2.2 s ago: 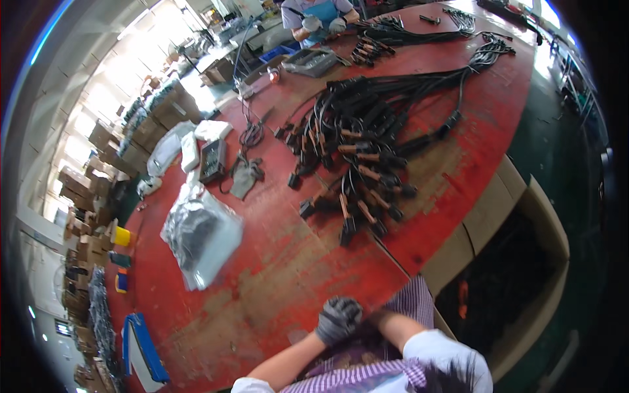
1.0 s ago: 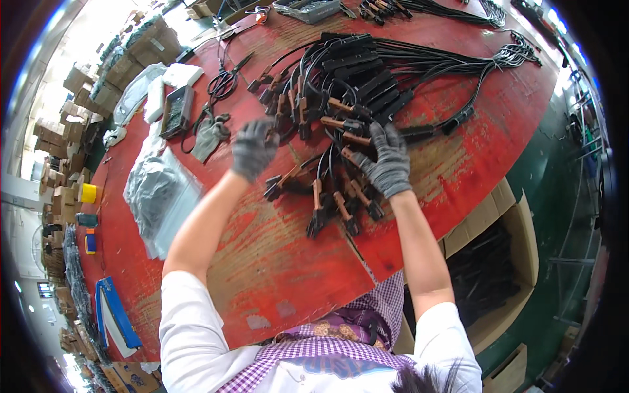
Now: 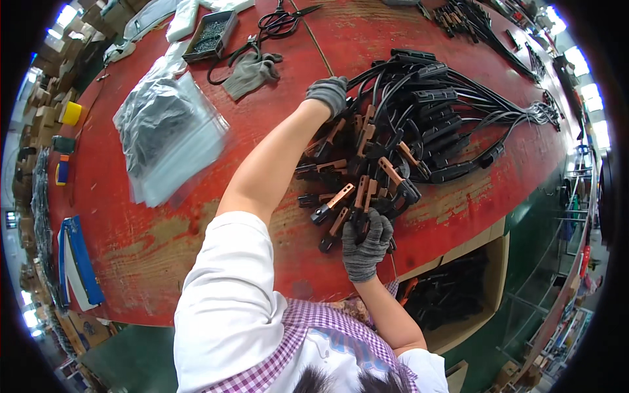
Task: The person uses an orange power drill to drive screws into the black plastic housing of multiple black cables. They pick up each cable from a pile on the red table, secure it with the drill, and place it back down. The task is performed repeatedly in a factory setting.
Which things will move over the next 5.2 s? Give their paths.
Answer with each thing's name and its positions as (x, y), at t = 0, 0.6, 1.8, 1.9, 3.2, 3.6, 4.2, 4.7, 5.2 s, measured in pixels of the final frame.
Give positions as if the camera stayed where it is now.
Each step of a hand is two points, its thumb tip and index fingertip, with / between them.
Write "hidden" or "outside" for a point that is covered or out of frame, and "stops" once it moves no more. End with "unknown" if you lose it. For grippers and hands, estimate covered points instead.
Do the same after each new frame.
gray bin of screws: (210, 36) (210, 36) (210, 36) (210, 36) (310, 219) (412, 284) (415, 244) (372, 269) (366, 272)
left hand: (342, 96)/(341, 84) (326, 104)/(327, 89) (217, 70)/(213, 78) (216, 65)/(209, 75) (217, 242)/(225, 208) (364, 290)/(372, 265) (350, 286)/(352, 279) (319, 284)/(324, 282) (334, 304)/(338, 296)
right hand: (349, 226)/(371, 212) (348, 296)/(356, 286) (435, 283)/(445, 279) (420, 279)/(432, 274) (400, 301)/(412, 275) (431, 300)/(432, 285) (449, 252)/(446, 243) (411, 255)/(411, 254) (407, 252)/(405, 251)

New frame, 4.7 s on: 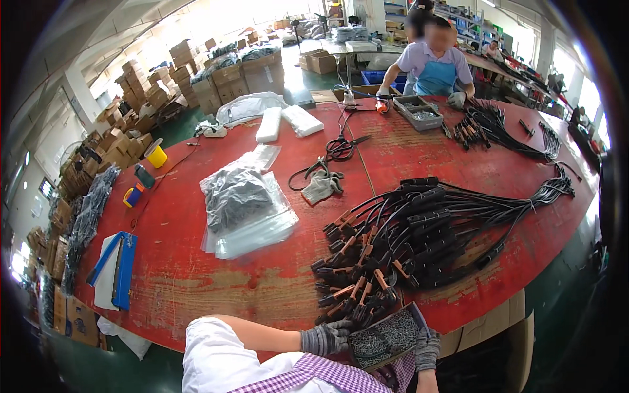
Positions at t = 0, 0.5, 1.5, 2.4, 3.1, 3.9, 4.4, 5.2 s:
orange power drill: (426, 382) (426, 382) (426, 382) (426, 382) (419, 379) (490, 362) (473, 332) (474, 330)
open cardboard box of black parts: (486, 359) (486, 359) (486, 359) (480, 384) stops
left hand: (340, 345)/(345, 344) (350, 361)/(354, 354) (339, 358)/(343, 358) (335, 352)/(340, 353) (337, 357)/(340, 354) (416, 385)/(436, 354) (392, 389)/(406, 387) (352, 217)/(344, 216)
right hand: (422, 331)/(423, 331) (418, 326)/(417, 327) (405, 350)/(412, 339) (421, 354)/(427, 350) (419, 377)/(427, 377) (521, 358)/(519, 335) (498, 346)/(480, 284) (485, 337)/(474, 315)

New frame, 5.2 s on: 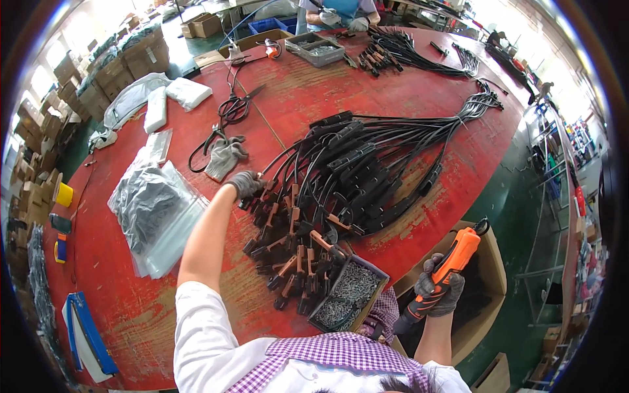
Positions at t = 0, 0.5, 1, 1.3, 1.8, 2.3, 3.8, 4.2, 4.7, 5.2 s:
orange power drill: (444, 274) (437, 272) (425, 294) (446, 287) (438, 288) (408, 271) (413, 280) (438, 293) (414, 287) (413, 288)
black cable with clamp and housing: (329, 122) (362, 140) (407, 179) (425, 184) (404, 186) (361, 210) (344, 254) (349, 253) stops
left hand: (266, 182)/(258, 182) (350, 159)/(353, 178) (381, 269)/(390, 280) (378, 189)/(387, 206) (390, 191)/(392, 200) (356, 226)/(363, 236) (327, 270)/(342, 271) (334, 272)/(344, 275) (334, 271)/(347, 279) (341, 276)/(345, 275)
right hand: (458, 276)/(437, 256) (449, 273)/(424, 259) (427, 303)/(403, 288) (445, 295)/(420, 283) (433, 297)/(408, 283) (407, 269)/(382, 262) (417, 279)/(419, 256) (481, 297)/(477, 260) (458, 297)/(453, 254) (456, 299)/(450, 257)

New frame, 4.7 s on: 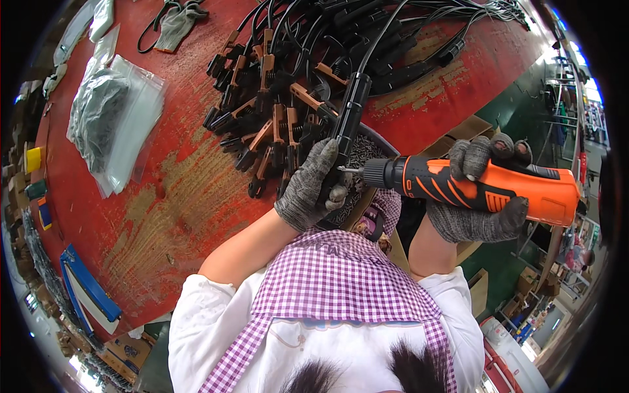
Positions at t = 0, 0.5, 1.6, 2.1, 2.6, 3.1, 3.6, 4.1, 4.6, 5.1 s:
orange power drill: (472, 185) (472, 186) (473, 191) (482, 180) (492, 184) (468, 194) (455, 182) (444, 189) (430, 188) (444, 185)
black cable with clamp and housing: (350, 116) (352, 116) (357, 123) (362, 125) (390, 63) outside stops
black cable with clamp and housing: hidden hidden hidden hidden hidden hidden outside (406, 12) (411, 18) (428, 18)
left hand: (327, 141)/(345, 154) (337, 148)/(343, 147) (339, 149)/(347, 153) (347, 148)/(355, 151) (324, 96)/(327, 76) (253, 8)/(250, 10) outside (395, 144)/(397, 147) (391, 156)/(398, 152) (389, 76)/(386, 53)
right hand: (525, 220)/(526, 146) (523, 224)/(523, 149) (472, 220)/(480, 136) (477, 202)/(481, 137) (515, 190)/(510, 161) (481, 193)/(473, 166) (468, 181)/(457, 151) (454, 201)/(429, 163) (437, 197)/(416, 170) (451, 193)/(432, 168)

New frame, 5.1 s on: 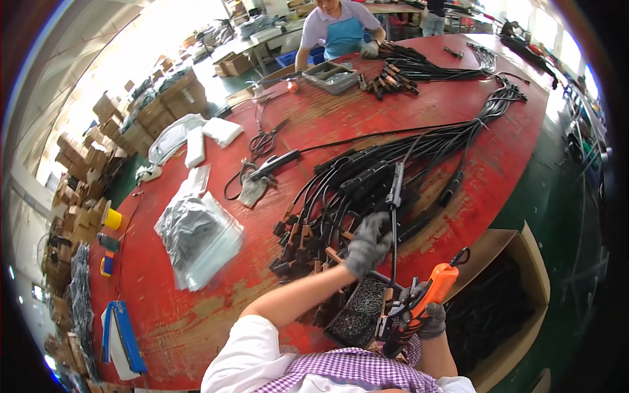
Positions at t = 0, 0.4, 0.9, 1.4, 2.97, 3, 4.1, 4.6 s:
orange power drill: (425, 303) (416, 304) (420, 290) (409, 289) (426, 294) (425, 295) (410, 295) (392, 297)
black cable with clamp and housing: (396, 187) (395, 177) (386, 209) (384, 254) (354, 270) (355, 270) (359, 268) (360, 269)
left hand: (389, 234)/(384, 217) (397, 189)/(389, 178) (400, 223)/(395, 234) (388, 266)/(393, 279) (336, 287)/(350, 294) (336, 288)/(350, 295) (340, 287)/(355, 294) (347, 289)/(355, 291)
right hand: (430, 307)/(415, 293) (417, 313)/(405, 296) (421, 298)/(408, 283) (408, 298)/(397, 283) (417, 297)/(426, 275) (417, 298)/(426, 275) (440, 303)/(437, 260) (407, 313)/(407, 269)

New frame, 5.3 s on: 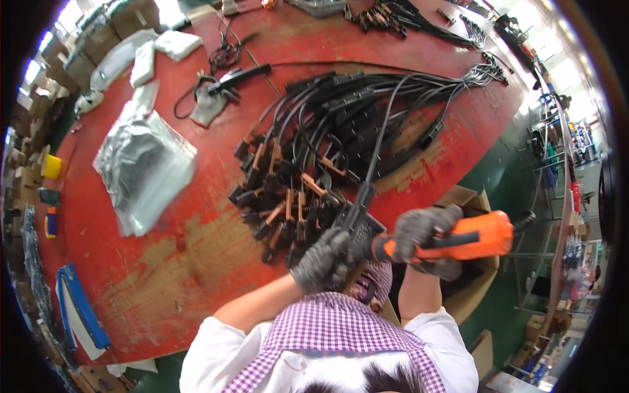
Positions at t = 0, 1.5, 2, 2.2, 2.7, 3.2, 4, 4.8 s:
orange power drill: (442, 241) (420, 245) (411, 252) (419, 247) (413, 232) (432, 243) (418, 234) (434, 251)
black cable with clamp and housing: (358, 208) (251, 92) stops
black cable with clamp and housing: hidden (366, 93) (392, 139) (385, 141) (377, 189) (333, 202) (339, 210) (342, 211)
left hand: (351, 237)/(352, 231) (361, 183)/(359, 184) (369, 208)/(368, 207) (364, 143)/(369, 156) (386, 205)/(388, 212) (317, 211)/(348, 213) (319, 231)/(334, 234) (319, 227)/(338, 238)
right hand: (446, 266)/(451, 229) (419, 252)/(413, 227) (413, 259)/(398, 239) (425, 248)/(407, 232) (417, 231)/(397, 218) (436, 242)/(434, 218) (414, 232)/(420, 212) (478, 265)/(477, 222)

